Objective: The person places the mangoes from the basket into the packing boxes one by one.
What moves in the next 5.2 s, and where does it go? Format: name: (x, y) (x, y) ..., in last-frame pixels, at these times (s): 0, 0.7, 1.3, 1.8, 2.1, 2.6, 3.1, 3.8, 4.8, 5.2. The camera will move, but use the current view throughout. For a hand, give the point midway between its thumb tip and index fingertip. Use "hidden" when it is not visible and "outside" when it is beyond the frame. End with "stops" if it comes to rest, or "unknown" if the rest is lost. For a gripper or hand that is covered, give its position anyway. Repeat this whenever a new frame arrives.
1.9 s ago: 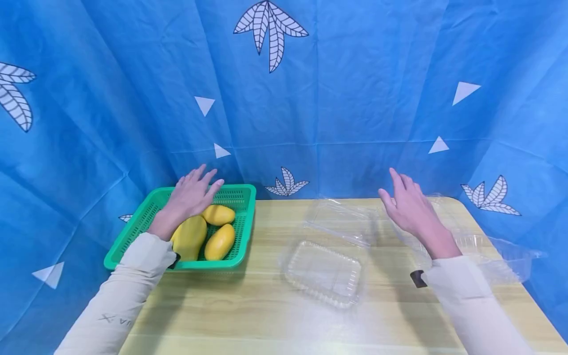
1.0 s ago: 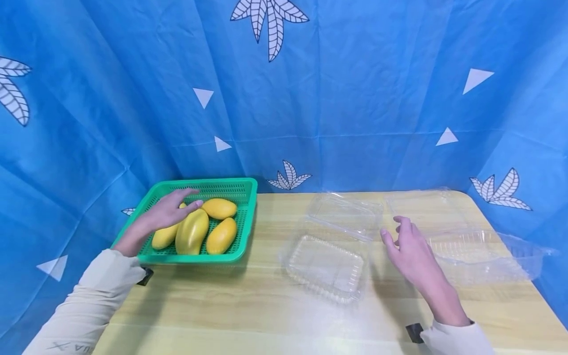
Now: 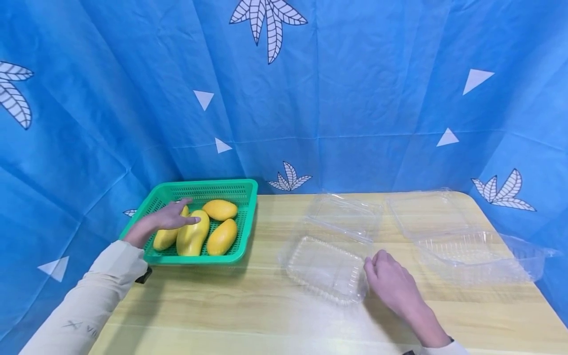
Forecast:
large yellow mango: (193, 234) (193, 234) (193, 234) (193, 235) (194, 235) (193, 235) (192, 227) (192, 205) (204, 194) (217, 197)
clear plastic clamshell box: (333, 251) (328, 250) (326, 245) stops
left hand: (191, 210) (187, 211) (195, 220) (198, 223) (198, 224) (198, 224) (196, 214) (194, 189) (198, 182) (210, 185)
right hand: (367, 265) (368, 257) (365, 245) (363, 238) stops

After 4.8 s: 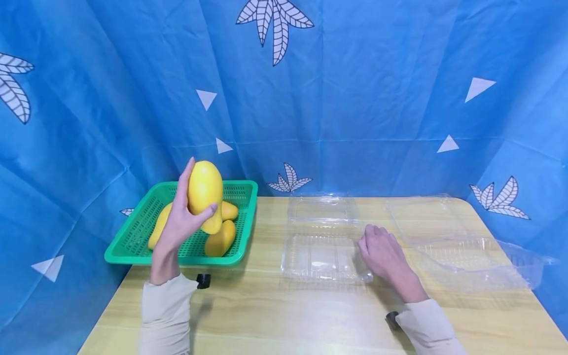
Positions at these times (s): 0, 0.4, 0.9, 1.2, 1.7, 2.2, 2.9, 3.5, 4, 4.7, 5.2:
large yellow mango: (206, 195) (220, 198) (229, 202) (234, 205) (250, 207) (265, 208) (294, 221) (317, 238) (325, 252) (324, 263) (325, 265)
left hand: (200, 183) (212, 186) (225, 188) (231, 189) (249, 196) (262, 199) (293, 216) (315, 237) (322, 251) (321, 258) (320, 260)

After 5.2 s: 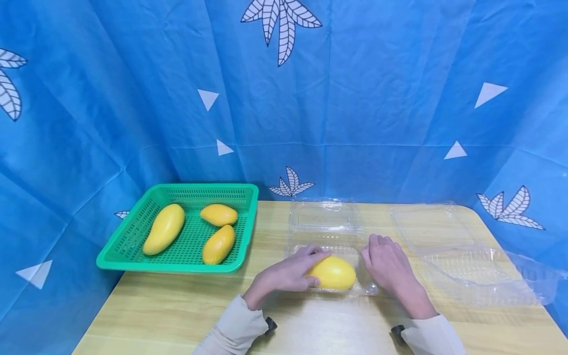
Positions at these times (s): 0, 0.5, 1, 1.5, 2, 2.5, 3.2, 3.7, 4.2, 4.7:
left hand: (323, 269) (322, 269) (322, 269) (321, 264) (306, 239) (282, 215) (258, 202) (243, 187) (230, 189) (228, 197)

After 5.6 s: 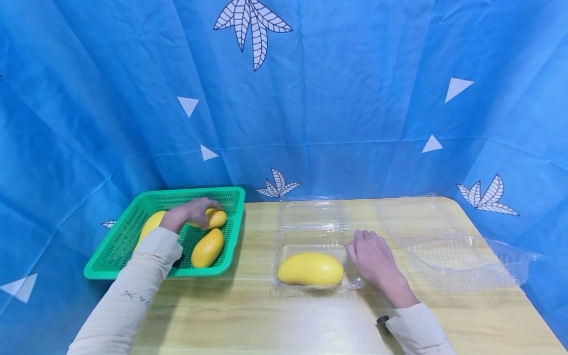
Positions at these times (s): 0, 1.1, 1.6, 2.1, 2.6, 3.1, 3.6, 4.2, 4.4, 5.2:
small orange-yellow mango: (210, 219) (204, 225) (203, 213) (204, 203) (211, 195) (221, 196) (227, 203) (242, 200) (251, 202) (277, 207)
left hand: (208, 219) (207, 223) (208, 211) (210, 201) (217, 191) (227, 191) (235, 193) (248, 189) (257, 191) (281, 206)

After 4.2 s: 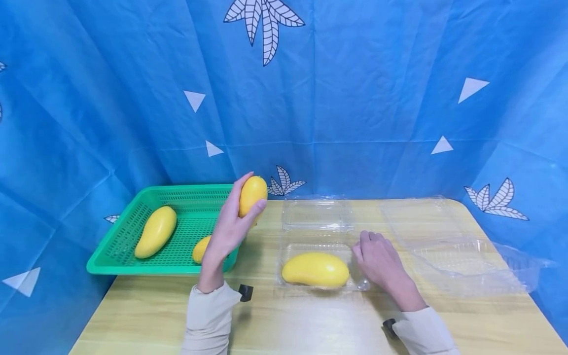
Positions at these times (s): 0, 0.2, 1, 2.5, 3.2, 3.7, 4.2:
small orange-yellow mango: (253, 198) (261, 201) (287, 207) (327, 236) (331, 243) stops
left hand: (256, 187) (264, 190) (288, 205) (325, 233) (327, 239) (323, 240) (319, 239)

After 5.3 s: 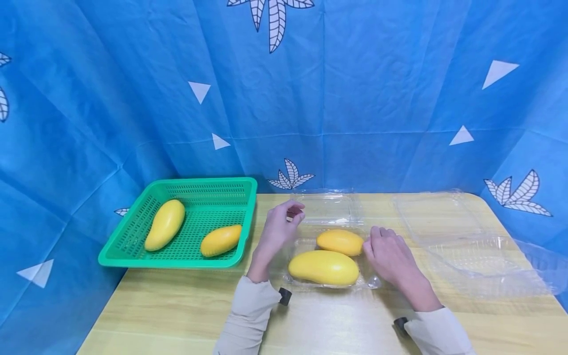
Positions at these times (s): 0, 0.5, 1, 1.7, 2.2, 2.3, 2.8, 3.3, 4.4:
large yellow mango: (324, 268) (324, 268) (324, 268) (324, 268) (324, 268) (324, 268) (328, 264) (326, 254) (320, 232)
small orange-yellow mango: (340, 243) (340, 243) (340, 243) (340, 243) (340, 243) (340, 243) (343, 239) (342, 230) (335, 211)
clear plastic clamshell box: (329, 247) (329, 247) (329, 247) (331, 244) (331, 236) (333, 235) (333, 231) (332, 225) (326, 219)
left hand: (301, 212) (287, 211) (288, 213) (293, 210) (293, 201) (294, 200) (294, 196) (293, 193) (288, 212)
right hand: (368, 244) (370, 244) (369, 245) (370, 245) (370, 245) (371, 245) (371, 241) (368, 232) (356, 208)

